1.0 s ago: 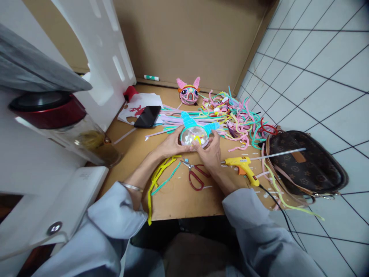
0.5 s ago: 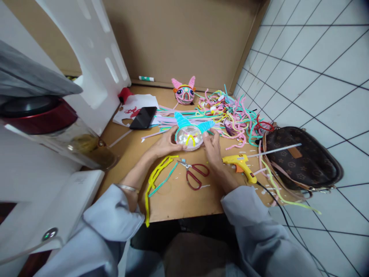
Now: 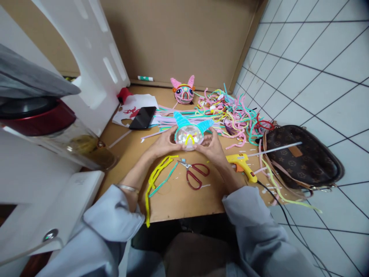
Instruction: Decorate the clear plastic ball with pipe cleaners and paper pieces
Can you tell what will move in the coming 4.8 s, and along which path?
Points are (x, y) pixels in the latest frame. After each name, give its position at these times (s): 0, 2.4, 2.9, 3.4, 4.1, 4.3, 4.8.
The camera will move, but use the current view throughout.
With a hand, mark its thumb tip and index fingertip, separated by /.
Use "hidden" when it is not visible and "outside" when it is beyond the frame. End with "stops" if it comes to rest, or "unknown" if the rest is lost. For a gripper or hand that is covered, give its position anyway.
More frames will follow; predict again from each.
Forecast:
right hand: (193, 145)/(206, 126) (192, 147)/(202, 127) (191, 148)/(201, 128) (192, 147)/(203, 127) (192, 143)/(197, 134) stops

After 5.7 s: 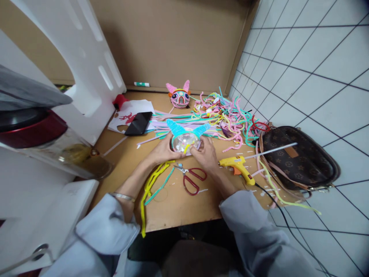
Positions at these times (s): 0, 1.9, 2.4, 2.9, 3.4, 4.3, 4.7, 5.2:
right hand: (191, 147)/(195, 138) (195, 141)/(194, 136) (189, 147)/(194, 135) (194, 144)/(192, 145) (194, 145)/(191, 149) (195, 144)/(193, 149) (195, 143)/(193, 150) (199, 139)/(197, 147)

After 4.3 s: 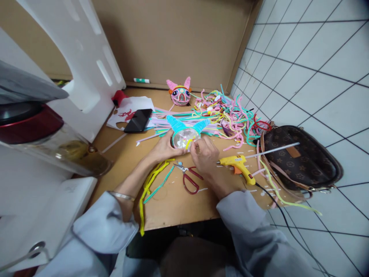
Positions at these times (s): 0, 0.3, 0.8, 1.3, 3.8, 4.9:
short bent yellow pipe cleaner: (189, 143) (189, 143) (189, 140) (188, 140) (184, 132) (179, 135)
yellow hot glue gun: (238, 165) (238, 165) (238, 165) (238, 165) (220, 133) (225, 153)
left hand: (188, 150)/(184, 131) (188, 150)/(184, 131) (186, 148)/(180, 132) (186, 148)/(180, 131) (180, 139)/(175, 132) (176, 140)/(169, 133)
right hand: (196, 142)/(193, 147) (195, 141)/(193, 148) (200, 137)/(198, 145) (192, 140)/(197, 136) (216, 140)/(225, 132) (190, 138)/(188, 126)

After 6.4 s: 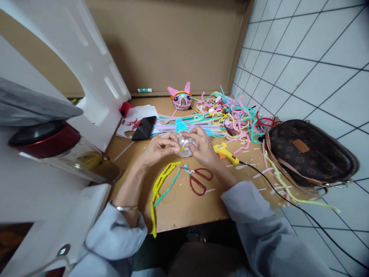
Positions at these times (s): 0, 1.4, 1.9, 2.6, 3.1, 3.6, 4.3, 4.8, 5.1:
short bent yellow pipe cleaner: (179, 148) (176, 143) (176, 143) (176, 141) (180, 141) (178, 149) (192, 136) (189, 140) (198, 132)
left hand: (182, 152)/(180, 151) (181, 148)/(179, 150) (180, 149)/(176, 149) (176, 142)/(173, 141) (180, 139)/(180, 135) (173, 134)/(180, 133) (179, 140)/(180, 130) (179, 143)/(180, 132) (182, 147)/(181, 137)
right hand: (188, 144)/(178, 137) (186, 144)/(178, 135) (185, 144)/(178, 136) (186, 144)/(178, 134) (187, 141)/(182, 139) (186, 148)/(182, 149) (194, 142)/(195, 144) (191, 144)/(193, 144) (198, 137)/(201, 140)

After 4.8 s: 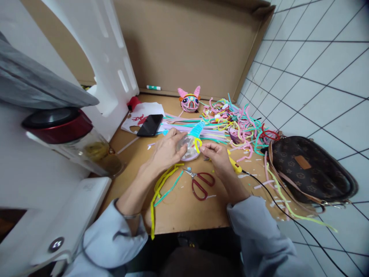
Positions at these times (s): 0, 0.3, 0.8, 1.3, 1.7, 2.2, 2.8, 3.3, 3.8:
short bent yellow pipe cleaner: (197, 143) (207, 137) (202, 140) (201, 141) (201, 140) (204, 138) stops
left hand: (186, 145)/(188, 135) (188, 149)/(189, 139) (191, 156)/(192, 140) (190, 156)/(191, 141) (191, 154)/(192, 140) (191, 143)/(192, 139) (198, 155)/(196, 135) (197, 153)/(197, 136) (194, 145)/(195, 138)
right hand: (199, 148)/(200, 148) (207, 142)/(208, 145) (204, 144)/(205, 146) (203, 145)/(204, 147) (203, 144)/(204, 146) (206, 142)/(207, 144) stops

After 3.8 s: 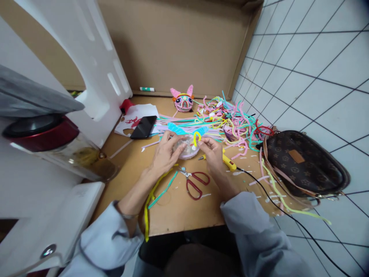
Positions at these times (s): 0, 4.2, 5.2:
short bent yellow pipe cleaner: (197, 137) (188, 145) (184, 138)
left hand: (186, 145)/(188, 138) (189, 149)/(183, 140) (187, 139)/(180, 134)
right hand: (198, 141)/(199, 143) (193, 150)/(197, 147) (199, 144)/(196, 146)

